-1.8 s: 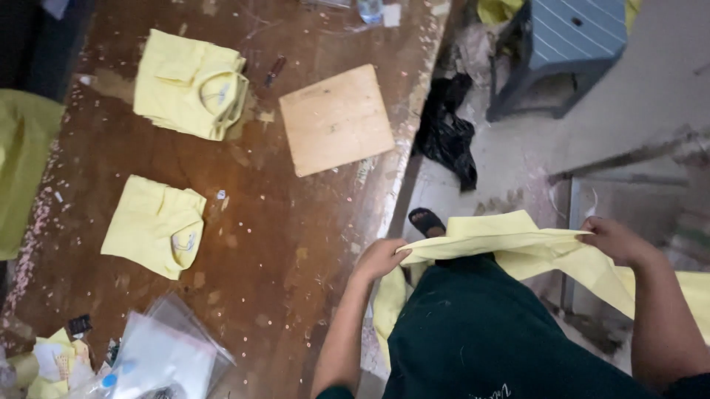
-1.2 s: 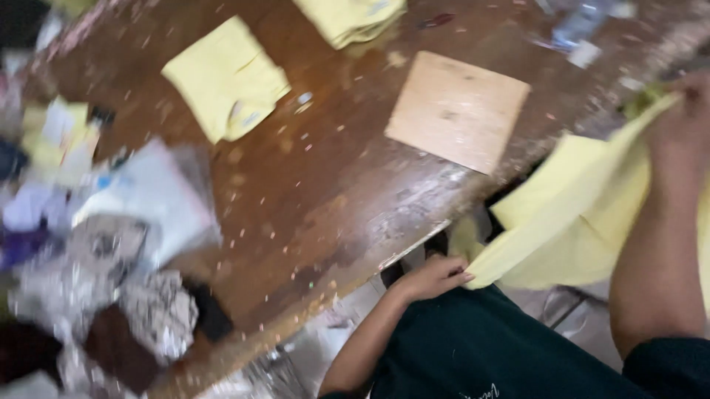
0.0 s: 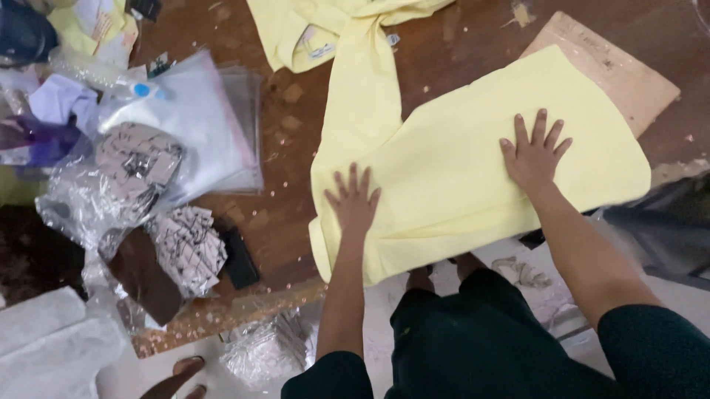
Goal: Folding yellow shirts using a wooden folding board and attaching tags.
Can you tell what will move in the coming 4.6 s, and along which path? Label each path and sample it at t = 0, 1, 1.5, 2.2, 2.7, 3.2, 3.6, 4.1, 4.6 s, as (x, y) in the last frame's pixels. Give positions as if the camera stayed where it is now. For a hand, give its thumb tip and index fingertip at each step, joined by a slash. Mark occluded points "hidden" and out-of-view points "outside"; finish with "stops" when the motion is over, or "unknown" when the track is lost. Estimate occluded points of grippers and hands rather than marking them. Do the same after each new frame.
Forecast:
yellow long-sleeved shirt: (466, 172) (476, 113) (467, 150) (430, 189) (430, 189) (457, 165) (471, 156) (466, 145) (471, 135)
wooden folding board: (610, 72) hidden hidden (384, 189) (340, 204) (346, 201) (348, 199) (348, 198) (349, 192)
left hand: (379, 190)/(368, 169) (386, 187)/(370, 172) (387, 227)/(371, 213) (321, 286)/(315, 277) (310, 268)/(298, 259) (312, 267)/(300, 256) (314, 268)/(302, 255) (314, 268)/(299, 257) (362, 288)/(352, 275)

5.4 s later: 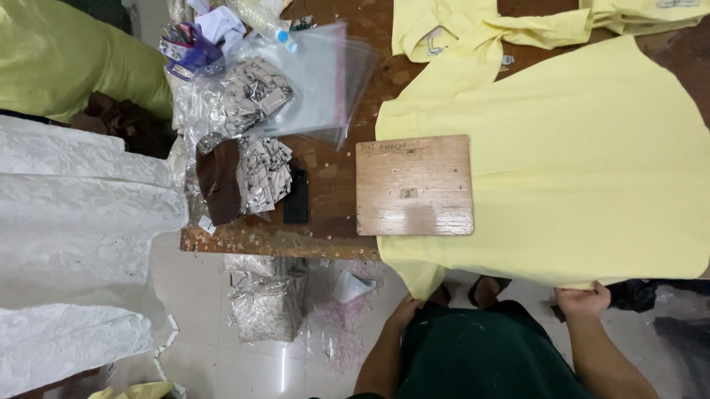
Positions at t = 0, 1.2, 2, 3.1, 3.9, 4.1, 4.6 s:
yellow long-sleeved shirt: (544, 172) (557, 168) (553, 171) (549, 168) (561, 163) (556, 166) (550, 171)
left hand: (426, 302)/(428, 295) (429, 223)/(422, 203) (428, 224)/(418, 203) (431, 274)/(428, 267) (413, 200)/(421, 195) (403, 193)/(390, 180) (460, 264)/(455, 240)
right hand: (595, 279)/(589, 259) (614, 285)/(603, 283) (613, 290)/(600, 285) (600, 287)/(593, 283) (679, 226)/(680, 216) (632, 224)/(647, 215) (637, 249)/(656, 240)

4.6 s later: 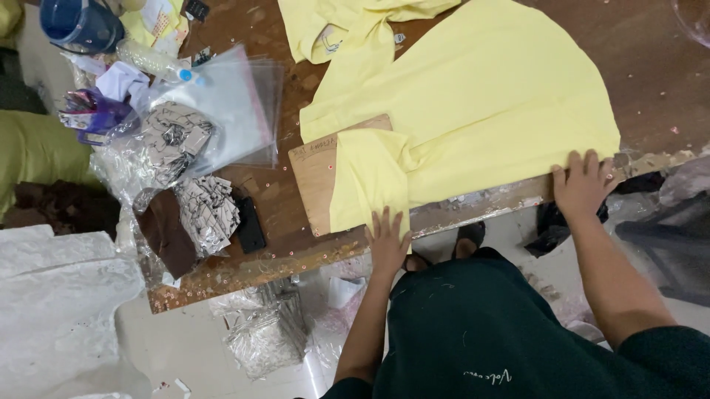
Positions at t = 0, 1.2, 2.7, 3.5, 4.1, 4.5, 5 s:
yellow long-sleeved shirt: (466, 122) (460, 114) (459, 104) (446, 82) (453, 121) (459, 124) (452, 128)
left hand: (410, 233)/(399, 212) (350, 199)/(341, 194) (363, 181)/(356, 170) (325, 81)/(313, 77) (330, 163)/(328, 175) (331, 176)/(332, 175) (334, 178)/(332, 177)
right hand: (556, 168)/(569, 154) (519, 100)/(522, 103) (544, 101)/(538, 83) (469, 3)/outside (555, 108)/(551, 101) (560, 113)/(552, 107) (516, 117)/(520, 103)

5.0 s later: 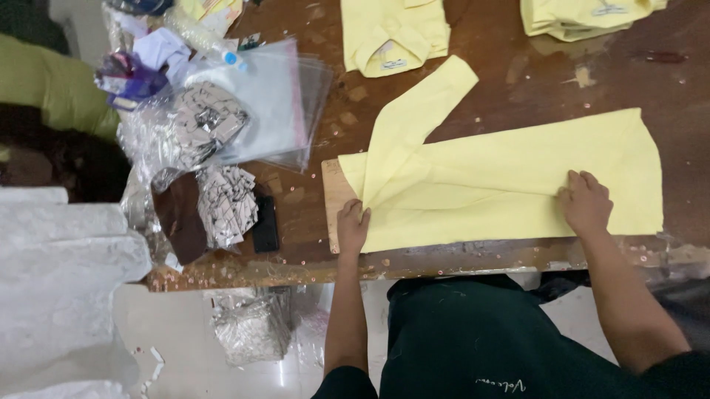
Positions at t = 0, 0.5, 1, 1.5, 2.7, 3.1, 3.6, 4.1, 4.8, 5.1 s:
yellow long-sleeved shirt: (499, 186) (509, 191) (508, 182) (499, 180) (484, 185) (489, 189) (492, 185) (471, 188) (438, 196) (441, 193)
left hand: (367, 209)/(364, 206) (390, 185)/(376, 167) (383, 201)/(377, 170) (380, 190)/(377, 173) (430, 214)/(436, 206) (383, 198)/(387, 196) (382, 216)/(373, 201) (408, 230)/(390, 203) (371, 231)/(361, 207) (389, 216)/(372, 206)
right hand: (567, 190)/(573, 175) (570, 208)/(588, 192) (575, 203)/(589, 190) (524, 132)/(527, 106) (488, 287)/(508, 287) (417, 110)/(420, 81) (439, 189)/(438, 181) (389, 212)/(388, 189) (432, 162)/(427, 141) (552, 158)/(571, 139)

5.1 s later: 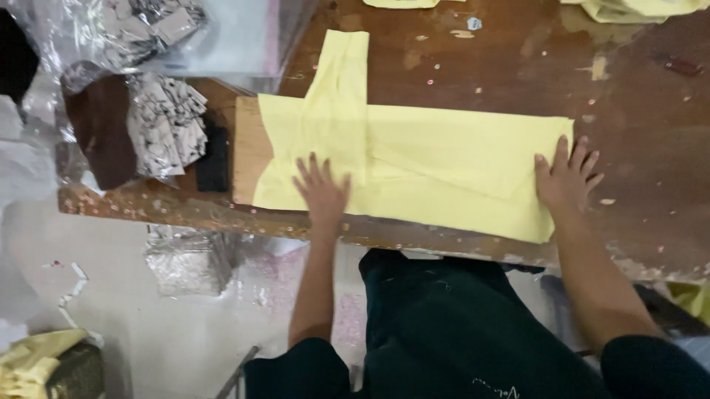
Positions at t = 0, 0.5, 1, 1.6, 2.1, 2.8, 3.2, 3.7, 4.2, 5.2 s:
yellow long-sleeved shirt: (416, 164) (405, 160) (370, 158) (377, 158) (346, 146) (300, 145) (296, 146) (262, 119) (315, 148) (314, 138)
wooden folding board: (251, 150) (251, 150) (251, 150) (251, 150) (251, 150) (251, 150) (251, 150) (287, 136) (377, 197) (402, 182)
left hand: (354, 178)/(338, 162) (527, 241)/(534, 212) (448, 223)/(450, 219) (503, 239)/(487, 212) (416, 203)/(413, 192) (266, 200)/(275, 203) (254, 193)/(252, 201) (214, 204)/(212, 205) (315, 233)/(313, 224) (301, 136)/(300, 113)
right hand: (539, 151)/(563, 134) (539, 132)/(555, 117) (473, 109)/(470, 110) (501, 181)/(482, 170) (407, 149)/(407, 147) (230, 145)/(224, 140) (257, 106)/(280, 91) (286, 78)/(277, 64) (356, 136)/(337, 122) (401, 193)/(402, 200)

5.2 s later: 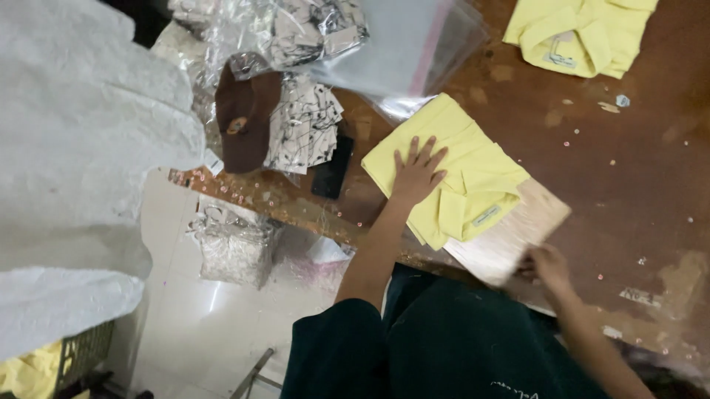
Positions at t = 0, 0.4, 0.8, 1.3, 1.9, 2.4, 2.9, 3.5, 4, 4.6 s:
yellow long-sleeved shirt: (446, 172) (447, 168) (447, 168) (435, 171) (407, 169) stops
wooden folding board: (513, 231) (612, 235) (577, 164) stops
left hand: (443, 169)/(445, 148) (446, 171)/(449, 146) (444, 172)/(450, 148) (447, 185)/(447, 161) (394, 173)/(408, 163) (356, 132)/(359, 123) (295, 89)/(296, 73) (295, 91)/(300, 84) (313, 79)/(313, 78) (305, 69)/(305, 67)
right hand: (532, 245)/(527, 251) (643, 289)/(648, 289) (597, 217)/(615, 215) (462, 200)/(475, 178) (385, 180)/(408, 162) stops

